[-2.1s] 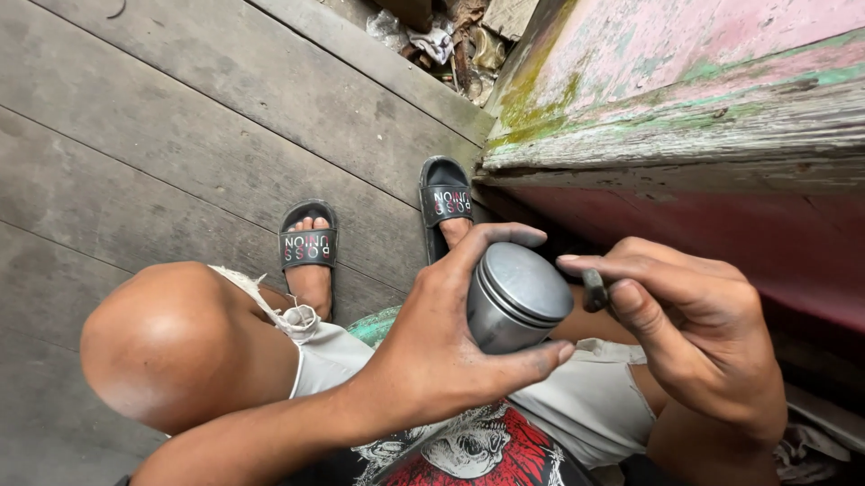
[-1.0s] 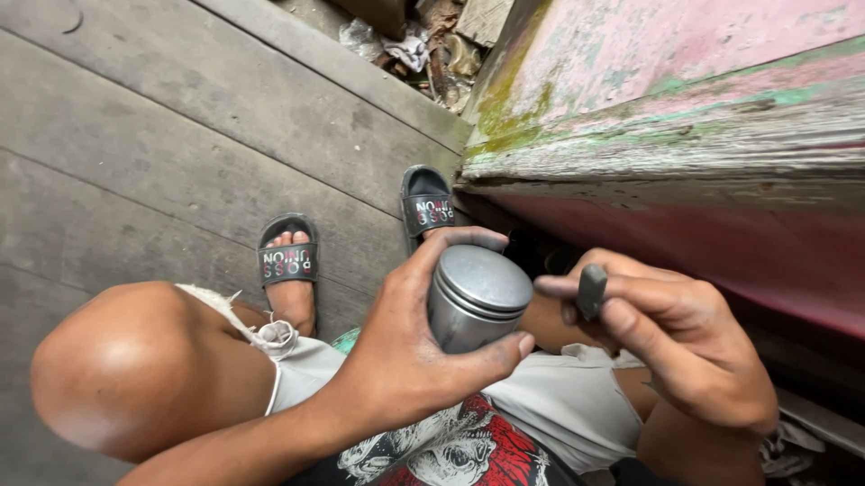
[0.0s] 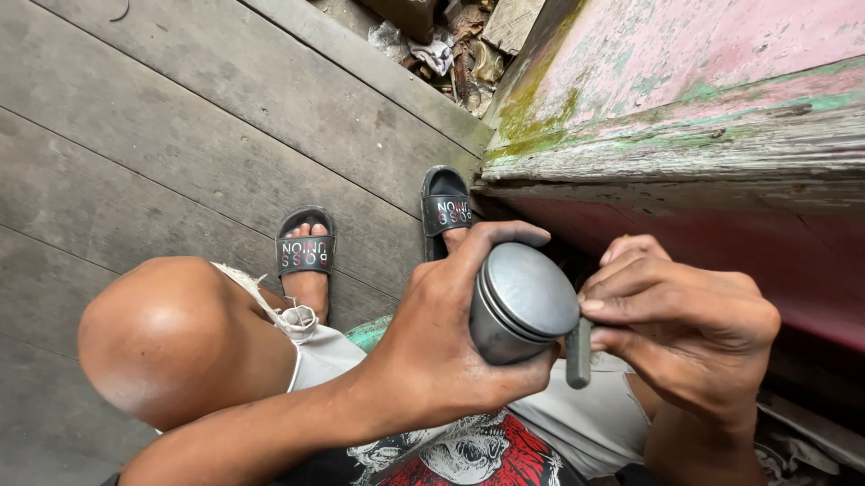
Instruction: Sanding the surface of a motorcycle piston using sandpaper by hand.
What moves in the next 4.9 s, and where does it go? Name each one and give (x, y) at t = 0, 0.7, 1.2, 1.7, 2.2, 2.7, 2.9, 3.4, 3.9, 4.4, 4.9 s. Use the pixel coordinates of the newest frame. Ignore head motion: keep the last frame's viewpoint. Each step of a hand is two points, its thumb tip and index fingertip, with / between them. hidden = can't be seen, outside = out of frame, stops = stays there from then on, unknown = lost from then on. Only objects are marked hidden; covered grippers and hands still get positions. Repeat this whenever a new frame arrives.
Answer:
silver motorcycle piston: (522, 302) (507, 282) (510, 284) (514, 290) (513, 290) (513, 293) (515, 296) (512, 296) (512, 294) stops
yellow stick tool wrapped with sandpaper: (581, 340) (591, 303) (580, 292) (586, 289) (577, 294) (585, 285) (581, 299) (581, 290) (578, 295) (576, 306) (585, 298)
left hand: (545, 354)/(544, 240) (544, 339)/(526, 236) (533, 328)/(529, 228) (539, 337)/(535, 234) (533, 340)/(533, 239) (535, 339)/(532, 238) (535, 347)/(534, 241) (533, 340)/(531, 243) (529, 341)/(530, 239) (530, 342)/(528, 236) (521, 338)/(530, 231)
right hand: (579, 355)/(596, 322) (592, 316)/(579, 299) (579, 310)/(583, 282) (582, 305)/(590, 279) (573, 313)/(580, 282) (586, 303)/(594, 275) (578, 318)/(582, 290) (577, 311)/(583, 277) (576, 318)/(580, 287) (573, 335)/(580, 291) (584, 314)/(593, 283)

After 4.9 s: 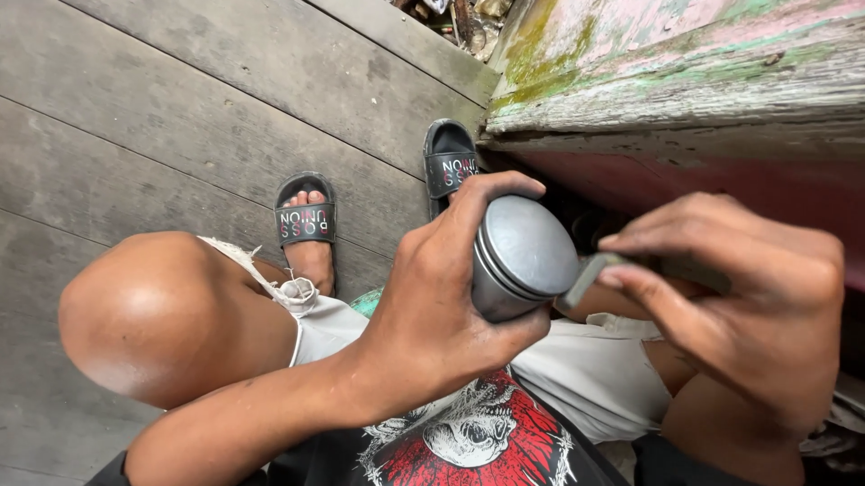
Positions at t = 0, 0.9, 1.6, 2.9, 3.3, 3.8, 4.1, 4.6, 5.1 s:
silver motorcycle piston: (522, 258) (524, 261) (524, 261) (526, 268) (522, 256) (524, 259) (529, 257) (517, 256) (528, 275)
yellow stick tool wrapped with sandpaper: (607, 265) (584, 293) (590, 276) (580, 316) (596, 268) (585, 288) (585, 300) (611, 278) (628, 269)
left hand: (532, 313)/(539, 189) (538, 311)/(534, 190) (533, 318)/(536, 191) (543, 326)/(543, 199) (534, 312)/(535, 185) (547, 314)/(537, 185) (540, 310)/(544, 184) (497, 243)/(505, 179) (512, 264)/(526, 208)
right hand: (605, 283)/(617, 247) (585, 309)/(591, 270) (595, 297)/(598, 260) (580, 341)/(593, 299) (593, 290)/(601, 257) (582, 312)/(595, 274) (582, 318)/(596, 284) (605, 294)/(604, 274) (616, 283)/(615, 267)

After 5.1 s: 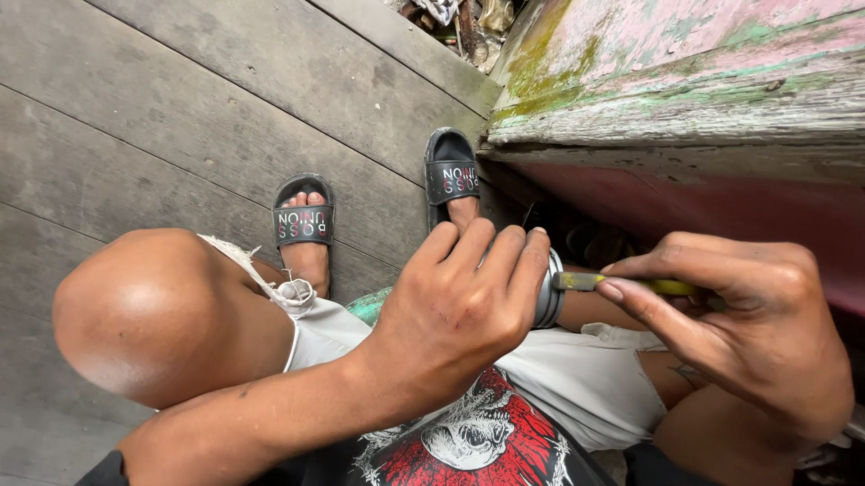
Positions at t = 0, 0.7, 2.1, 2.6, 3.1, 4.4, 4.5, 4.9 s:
silver motorcycle piston: (532, 286) (531, 287) (541, 248) (545, 245) (548, 233) (541, 220) (557, 236) (549, 243)
yellow stick tool wrapped with sandpaper: (629, 285) (622, 277) (614, 252) (625, 255) (634, 244) (716, 232) (681, 252) (639, 256)
left hand: (517, 275)/(532, 221) (511, 279)/(526, 235) (564, 296)/(527, 195) (576, 300)/(526, 198) (577, 286)/(505, 185) (561, 287)/(511, 153) (582, 311)/(549, 167) (591, 317)/(544, 169)
right hand: (617, 298)/(615, 282) (611, 288)/(607, 272) (612, 281)/(632, 242) (616, 259)/(632, 238) (616, 247)/(643, 231) (714, 267)/(761, 237) (695, 276)/(726, 239) (639, 279)/(673, 250)

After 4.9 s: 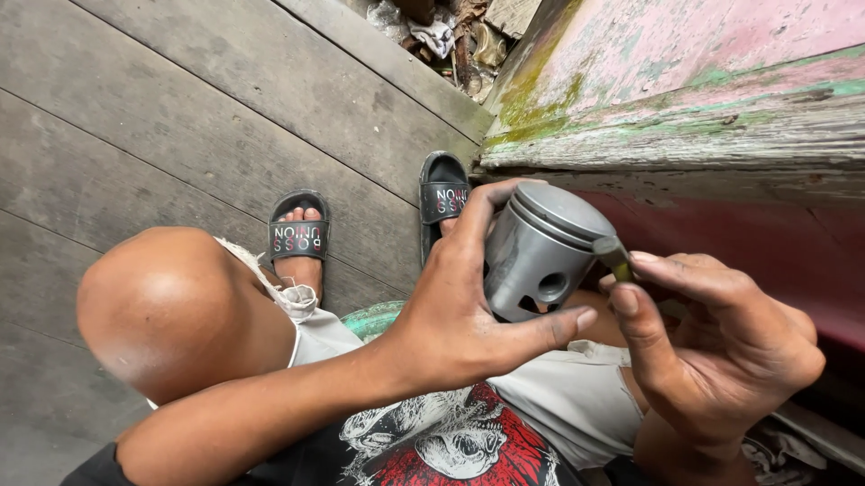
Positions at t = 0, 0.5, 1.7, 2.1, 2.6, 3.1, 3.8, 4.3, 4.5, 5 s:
silver motorcycle piston: (545, 254) (551, 252) (532, 243) (551, 254) (540, 249) (535, 240) (523, 255) (510, 274) (500, 277) (491, 303)
yellow stick tool wrapped with sandpaper: (622, 270) (624, 270) (688, 235) (646, 272) (626, 260) (609, 269) (616, 272) (617, 262) (584, 275) (587, 286)
left hand: (581, 320)/(541, 188) (577, 306)/(517, 182) (559, 292)/(493, 160) (578, 306)/(537, 168) (572, 292)/(515, 162) (548, 284)/(505, 161) (548, 309)/(536, 221) (528, 321)/(512, 237) (504, 324)/(492, 231) (490, 353)/(490, 265)
right hand: (622, 291)/(651, 265) (614, 286)/(654, 281) (681, 256)/(723, 237) (634, 295)/(661, 258) (615, 284)/(648, 259) (595, 288)/(638, 268) (614, 284)/(629, 262) (597, 267)/(622, 249) (562, 283)/(580, 261) (517, 332)/(540, 312)

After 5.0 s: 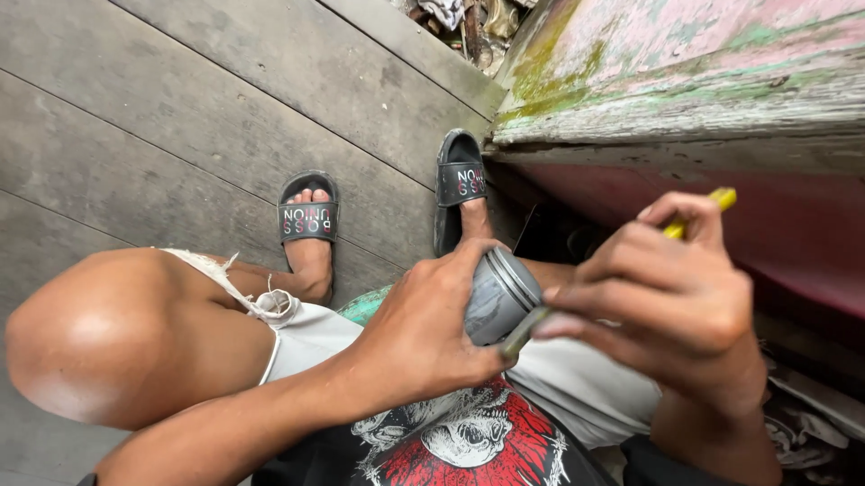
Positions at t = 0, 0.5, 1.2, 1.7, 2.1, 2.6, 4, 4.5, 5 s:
silver motorcycle piston: (500, 297) (500, 298) (502, 305) (503, 304) (507, 315) (514, 310) (519, 288) (519, 294) (518, 280)
yellow stick tool wrapped with sandpaper: (601, 281) (604, 290) (610, 279) (614, 284) (613, 314) (619, 315) (615, 306) (629, 345) (621, 270)
left hand: (499, 348)/(498, 257) (509, 345)/(497, 259) (498, 353)/(507, 259) (499, 354)/(514, 257) (502, 367)/(522, 256) (509, 312)/(533, 235) (511, 253)/(544, 218) (511, 258)/(547, 218) (506, 267)/(545, 221)
right hand: (527, 329)/(552, 309) (521, 334)/(554, 314) (566, 307)/(599, 282) (568, 321)/(594, 297) (537, 377)/(562, 343) (542, 378)/(567, 339) (589, 315)/(618, 287) (721, 266)/(732, 254) (620, 326)/(627, 323)

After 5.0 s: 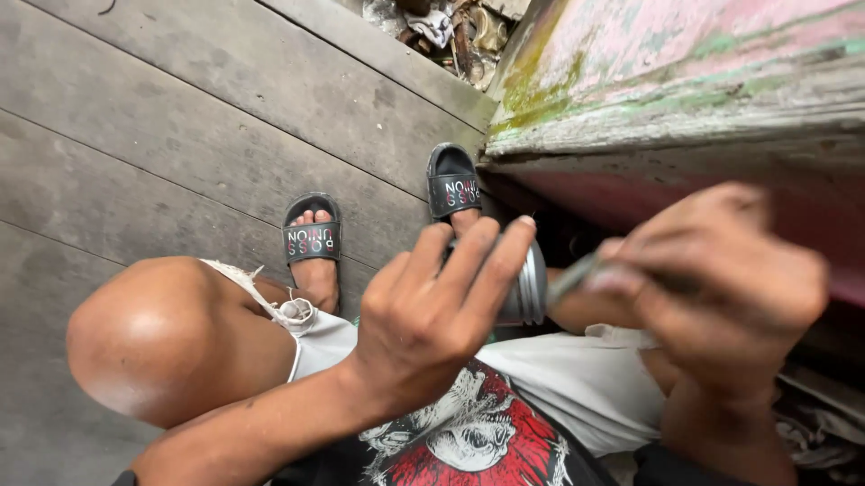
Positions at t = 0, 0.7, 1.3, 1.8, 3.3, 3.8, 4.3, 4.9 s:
silver motorcycle piston: (503, 278) (522, 276) (522, 290) (513, 287) (529, 286) (525, 280) (517, 282) (517, 292)
yellow stick tool wrapped with sandpaper: (611, 265) hidden hidden hidden hidden hidden hidden (641, 261)
left hand: (493, 267)/(523, 219) (500, 271)/(544, 204) (496, 289)/(539, 217) (490, 288)/(531, 214) (508, 287)/(546, 209) (502, 281)/(541, 205) (500, 294)/(535, 205) (519, 298)/(543, 221)
right hand: (613, 320)/(620, 317) (691, 371)/(683, 336) (658, 402)/(667, 366) (688, 364)/(663, 341) unknown

